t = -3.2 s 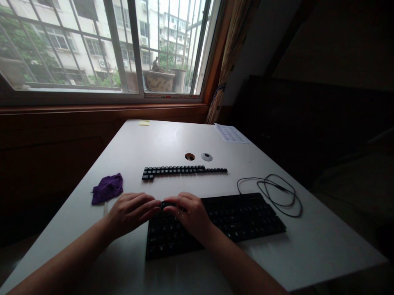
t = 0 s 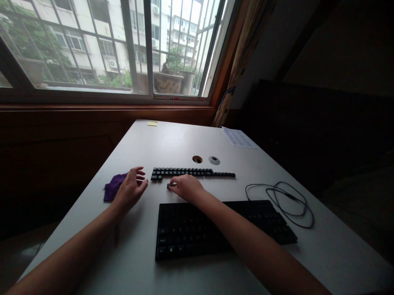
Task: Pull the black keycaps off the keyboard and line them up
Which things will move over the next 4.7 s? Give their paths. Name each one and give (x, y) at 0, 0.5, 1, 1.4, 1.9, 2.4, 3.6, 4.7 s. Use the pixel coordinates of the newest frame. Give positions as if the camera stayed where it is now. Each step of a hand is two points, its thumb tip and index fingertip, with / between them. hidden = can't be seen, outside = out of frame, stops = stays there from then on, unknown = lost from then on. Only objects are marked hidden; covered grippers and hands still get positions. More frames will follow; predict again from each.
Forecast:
black keycap: (169, 186) (167, 183) (167, 183) (166, 181) (165, 179) (164, 178) (161, 177) hidden
wire keycap puller: (174, 186) (173, 183) (172, 194) (170, 191) (169, 188) (167, 188) (163, 190) (163, 191)
right hand: (170, 187)/(171, 185) (168, 185)/(170, 181) (172, 192)/(167, 184) (171, 190)/(167, 182) (170, 188)/(165, 177) (169, 188)/(164, 178) (166, 189)/(159, 178) (163, 189)/(159, 179)

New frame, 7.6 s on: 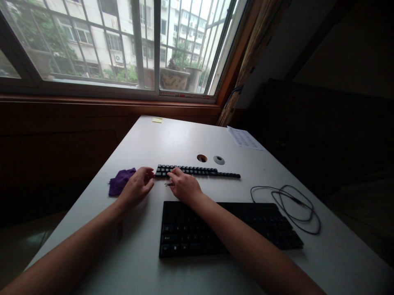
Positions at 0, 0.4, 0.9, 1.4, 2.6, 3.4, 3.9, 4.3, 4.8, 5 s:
wire keycap puller: (169, 184) (169, 185) (169, 185) (169, 185) (205, 196) (200, 206) (202, 202) (201, 204) (200, 205) (200, 202)
left hand: (154, 179)/(155, 171) (154, 179)/(155, 172) (154, 179)/(154, 172) (154, 179)/(154, 172) (161, 189)/(167, 188) (167, 209)/(174, 209) (167, 213)/(175, 213) (167, 215)/(174, 216) stops
right hand: (172, 183)/(168, 175) (172, 184)/(168, 176) (171, 184)/(168, 176) (171, 184)/(168, 176) (203, 188)/(200, 202) (191, 203)/(197, 217) (195, 196)/(195, 213) (192, 199)/(201, 216) (188, 203)/(195, 212) (189, 199)/(197, 211)

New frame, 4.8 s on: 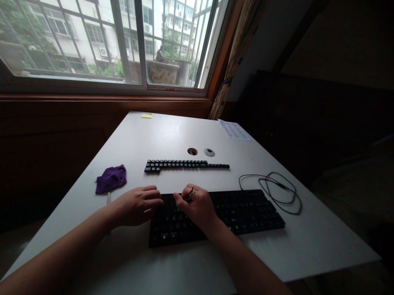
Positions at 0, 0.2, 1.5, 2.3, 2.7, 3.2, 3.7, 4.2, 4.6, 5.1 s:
black keycap: hidden hidden hidden hidden hidden (172, 203) (171, 200) (167, 199) stops
wire keycap puller: (187, 196) (188, 192) (189, 191) (188, 191) (187, 190) (188, 189) (187, 192) (185, 194) (179, 195) (177, 194)
left hand: (155, 208)/(163, 208) (155, 208)/(163, 209) (170, 212)/(175, 212) (172, 210)/(172, 209) (170, 211)/(173, 211) (167, 209)/(173, 206) (165, 203)/(170, 202) (161, 200)/(166, 198) stops
right hand: (176, 194)/(183, 203) (177, 191)/(185, 201) (174, 195)/(181, 201) (173, 197)/(180, 200) (176, 193)/(177, 199) (178, 189)/(180, 197) (178, 189)/(179, 197) (181, 187)/(182, 196) (183, 187)/(179, 197) (181, 191)/(176, 195)

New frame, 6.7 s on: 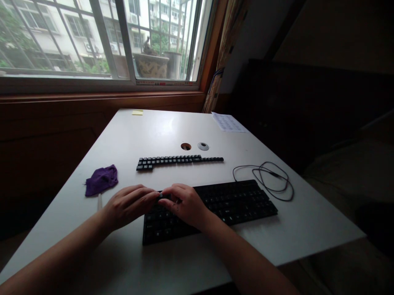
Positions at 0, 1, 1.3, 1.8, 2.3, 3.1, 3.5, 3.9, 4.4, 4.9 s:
black keycap: (159, 195) (158, 194) (159, 193) (160, 193) (159, 192) (160, 174) (158, 173) (158, 174) (157, 172) (155, 169)
wire keycap puller: (169, 196) (168, 194) (168, 193) (169, 193) (167, 192) (165, 173) (164, 173) (165, 181) (162, 180) (159, 177)
left hand: (151, 203)/(158, 197) (151, 196)/(158, 189) (153, 197)/(159, 190) (154, 198)/(159, 192) (154, 197)/(158, 191) (131, 167)/(129, 162) (131, 168)/(129, 163) (131, 169)/(129, 163) (132, 169)/(130, 164) (133, 170)/(132, 164)
right hand: (159, 204)/(161, 198) (161, 200)/(163, 193) (163, 199)/(163, 191) (162, 199)/(163, 192) (162, 197)/(162, 190) (162, 177)/(163, 173) (160, 176)/(161, 171) (166, 179)/(159, 172) (164, 181)/(157, 171) (161, 178)/(155, 168)

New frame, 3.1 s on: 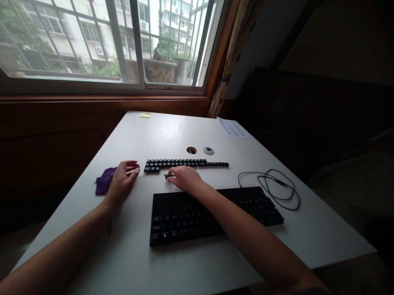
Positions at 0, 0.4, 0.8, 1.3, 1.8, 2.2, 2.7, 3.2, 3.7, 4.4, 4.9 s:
black keycap: (166, 176) (165, 175) (165, 176) (164, 174) (162, 171) stops
wire keycap puller: (172, 175) (170, 175) (172, 183) (168, 182) (166, 179) (166, 178) (166, 176) (166, 178) (166, 178) (163, 176) (162, 177)
right hand: (169, 179)/(170, 175) (166, 178)/(167, 173) (173, 182)/(166, 175) (171, 184)/(164, 173) (168, 180)/(162, 170) (168, 179)/(162, 169) (168, 177)/(163, 167) (167, 178)/(163, 168) (167, 179)/(163, 168) (167, 177)/(160, 166) (164, 179)/(158, 167)

